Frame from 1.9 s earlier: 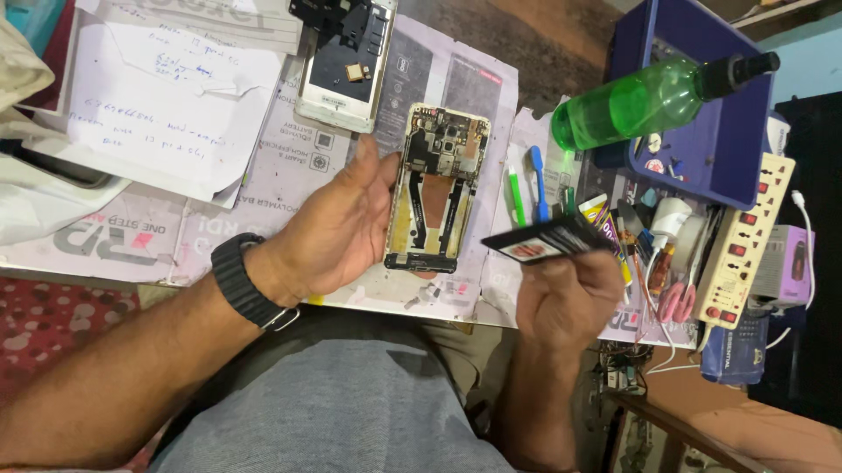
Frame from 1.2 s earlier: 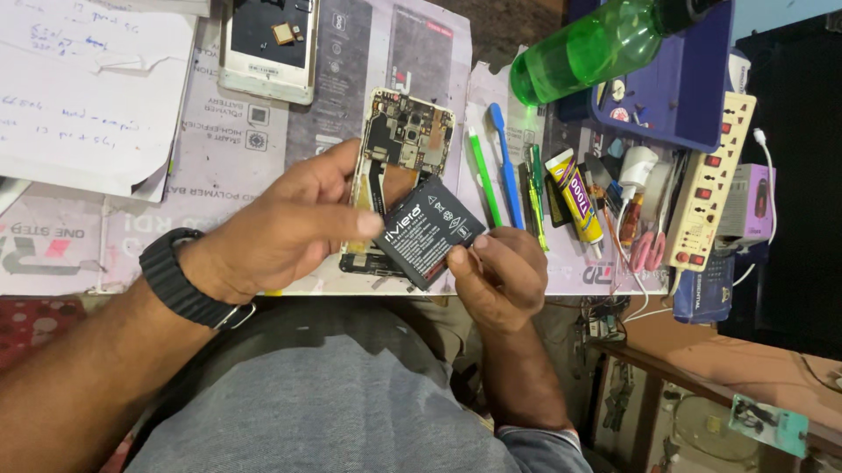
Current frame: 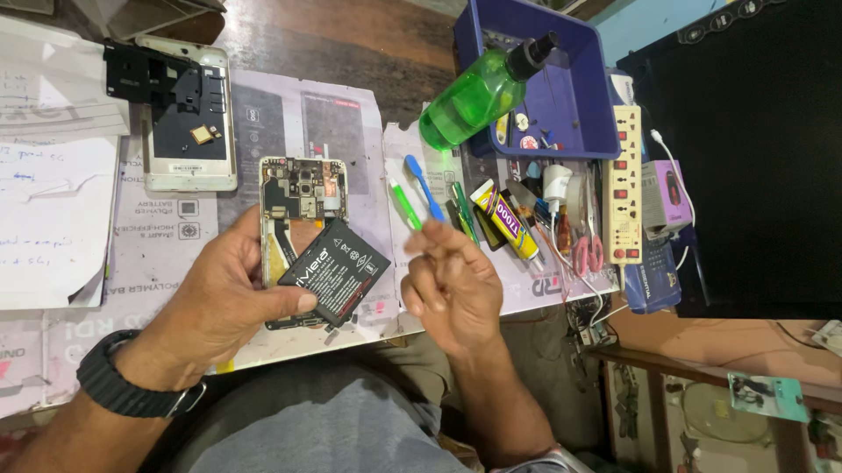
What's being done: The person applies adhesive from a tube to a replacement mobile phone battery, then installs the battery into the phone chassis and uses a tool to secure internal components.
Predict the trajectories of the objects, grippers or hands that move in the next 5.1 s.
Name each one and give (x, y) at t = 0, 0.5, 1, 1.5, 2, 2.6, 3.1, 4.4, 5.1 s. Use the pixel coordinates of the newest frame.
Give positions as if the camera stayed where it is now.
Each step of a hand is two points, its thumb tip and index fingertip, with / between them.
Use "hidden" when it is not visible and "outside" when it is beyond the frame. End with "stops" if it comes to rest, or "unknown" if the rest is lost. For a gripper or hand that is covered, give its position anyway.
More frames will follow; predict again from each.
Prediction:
opened phone chassis: (303, 234) (298, 243) (298, 241) (295, 236) (301, 246) (305, 249) (278, 236) (304, 218) (302, 220)
black Riviera battery: (335, 271) (328, 281) (329, 280) (330, 272) (330, 286) (333, 293) (370, 280) (328, 254) (326, 256)
left hand: (312, 299)/(314, 218) (311, 309)/(312, 219) (312, 307)/(313, 220) (308, 299)/(305, 216) (305, 315)/(309, 227) (307, 324)/(320, 226) (211, 250)/(294, 206) (295, 284)/(305, 211) (295, 276)/(307, 214)
right hand: (461, 263)/(435, 234) (478, 261)/(470, 256) (424, 280)/(438, 278) (375, 279)/(409, 253) (381, 263)/(381, 262) (368, 271)/(371, 268) (409, 267)/(411, 274) (350, 280)/(351, 272) (348, 281)/(349, 273)

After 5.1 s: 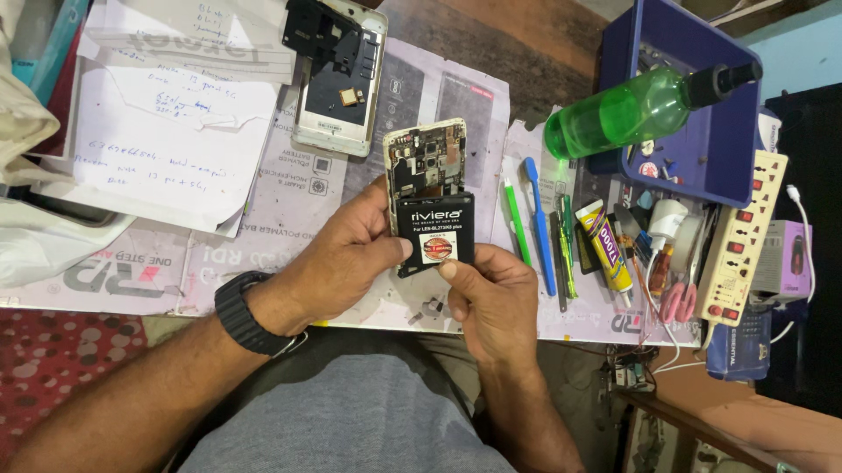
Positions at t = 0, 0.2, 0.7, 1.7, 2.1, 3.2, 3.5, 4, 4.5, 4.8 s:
opened phone chassis: (430, 194) (427, 198) (428, 199) (430, 213) (426, 199) (426, 221) (431, 220) (434, 233) (414, 239) (409, 241)
black Riviera battery: (438, 234) (432, 236) (434, 231) (435, 243) (428, 229) (424, 251) (425, 249) (426, 263) (410, 271) (404, 270)
left hand: (409, 247)/(435, 190) (420, 239)/(438, 186) (423, 238)/(436, 192) (417, 248)/(437, 206) (409, 227)/(432, 178) (412, 254)/(432, 206) (415, 252)/(422, 212) (417, 265)/(423, 228) (421, 253)/(424, 209) (414, 255)/(420, 208)
right hand: (449, 264)/(451, 256) (440, 270)/(444, 256) (443, 267)/(469, 257) (538, 239)/(513, 231) (531, 197)/(520, 236) (438, 278)/(438, 249) (449, 275)/(450, 250) (456, 269)/(454, 239) (430, 267)/(439, 251) (434, 270)/(435, 244)

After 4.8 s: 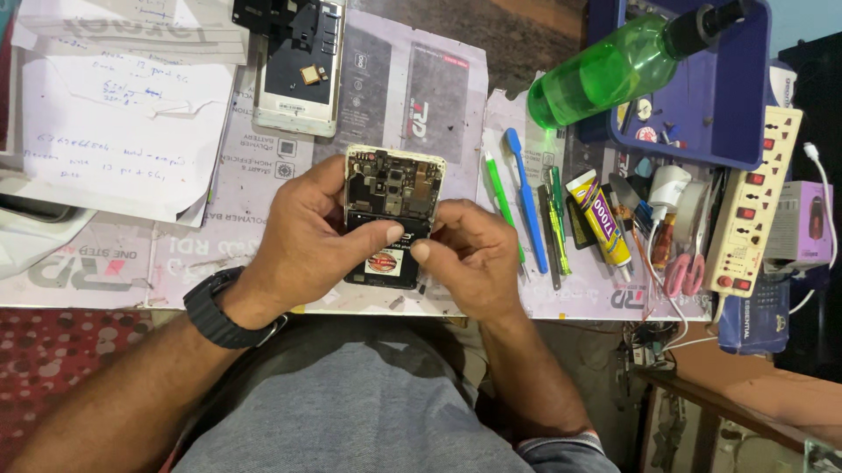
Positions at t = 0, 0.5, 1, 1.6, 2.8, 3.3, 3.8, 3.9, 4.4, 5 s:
left hand: (395, 230)/(399, 181) (397, 225)/(396, 184) (400, 232)/(393, 191) (400, 234)/(379, 174) (401, 230)/(361, 157) (389, 233)/(362, 160) (386, 235)/(368, 147) stops
right hand: (420, 246)/(419, 219) (419, 237)/(416, 224) (428, 234)/(421, 225) (423, 234)/(416, 228) (419, 231)/(413, 228) (420, 232)/(413, 223) (423, 230)/(423, 232) (422, 228)/(420, 229) (420, 226)/(419, 227) (427, 238)/(416, 224)

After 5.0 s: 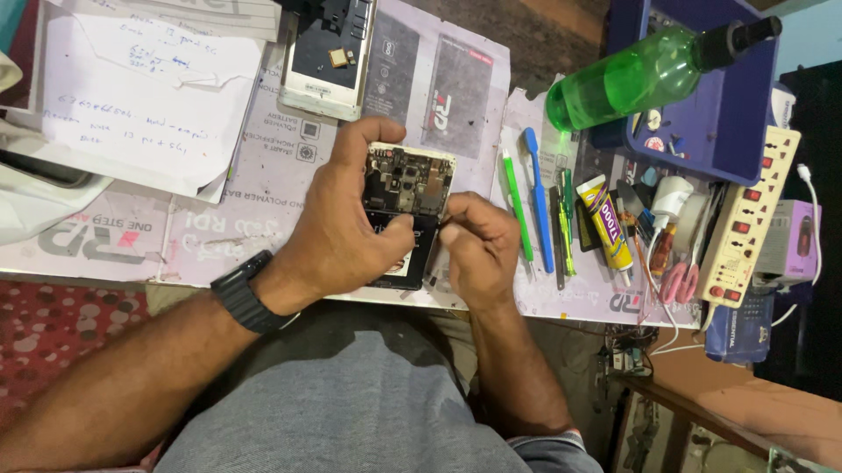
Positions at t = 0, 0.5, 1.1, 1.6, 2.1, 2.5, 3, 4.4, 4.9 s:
opened phone chassis: (404, 214) (396, 213) (406, 217) (423, 214) (430, 201) (440, 194) (437, 204) (447, 168) (444, 170)
black Riviera battery: (399, 246) (393, 247) (401, 248) (419, 243) (424, 232) (430, 223) (426, 235) (432, 200) (432, 202)
left hand: (407, 216)/(395, 128) (416, 207)/(385, 117) (410, 214)/(392, 117) (404, 222)/(415, 136) (412, 204)/(421, 174) (422, 219)/(429, 183) (426, 205)/(429, 189) (429, 211)/(435, 176) (418, 178)/(426, 172)
right hand: (444, 227)/(433, 212) (414, 231)/(410, 208) (439, 219)/(430, 226) (458, 211)/(451, 218) (451, 216)/(448, 191) (454, 215)/(456, 191) (449, 216)/(449, 198) (444, 224)/(452, 193) (460, 208)/(454, 197)

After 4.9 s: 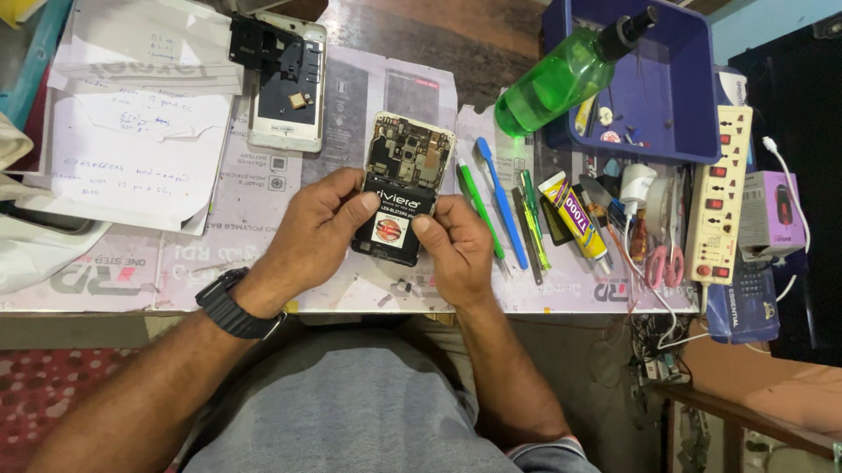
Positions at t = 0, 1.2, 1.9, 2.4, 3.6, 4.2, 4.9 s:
opened phone chassis: (401, 189) (400, 192) (400, 192) (399, 192) (399, 192) (395, 192) (367, 231)
black Riviera battery: (395, 218) (393, 220) (392, 222) (391, 220) (390, 220) (389, 220) (356, 243)
black plastic motherboard cover: (266, 49) (266, 49) (266, 49) (266, 49) (266, 49) (266, 49) (285, 43)
left hand: (376, 198)/(386, 193) (377, 200)/(385, 194) (375, 201)/(387, 195) (375, 201)/(386, 195) (385, 220)/(386, 197) (380, 219)/(384, 194) (354, 233)/(356, 218)
right hand: (421, 220)/(416, 212) (424, 218)/(412, 208) (427, 220)/(411, 211) (426, 219)/(412, 212) (423, 221)/(410, 213) (424, 223)/(411, 214) (321, 71)/(303, 18)

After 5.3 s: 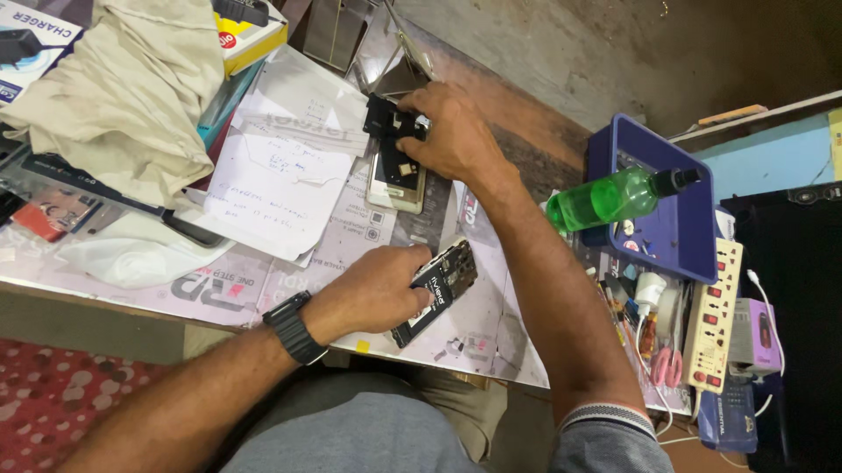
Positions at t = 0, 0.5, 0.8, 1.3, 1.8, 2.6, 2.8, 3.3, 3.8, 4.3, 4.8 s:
black Riviera battery: (421, 304) (421, 302) (419, 302) (417, 305) (410, 308) (409, 314) (404, 314) (410, 317) stops
black plastic motherboard cover: (396, 121) (396, 123) (395, 123) (444, 156) (506, 254) (455, 272) stops
left hand: (426, 295)/(424, 277) (427, 297)/(422, 279) (426, 296)/(423, 279) (428, 295)/(423, 277) (416, 298)/(422, 280) (434, 284)/(438, 278) (432, 275)/(433, 278) (433, 276)/(434, 279) (432, 278)/(439, 281) (433, 277)/(440, 280) (430, 283)/(440, 280)
right hand: (404, 144)/(405, 107) (403, 144)/(400, 104) (402, 146)/(401, 103) (437, 181)/(452, 137) (500, 286)/(521, 238) (452, 306)/(476, 259) (450, 309)/(476, 262) (471, 290)/(472, 260) (475, 296)/(481, 267) (471, 299)/(485, 265) (448, 308)/(485, 265)

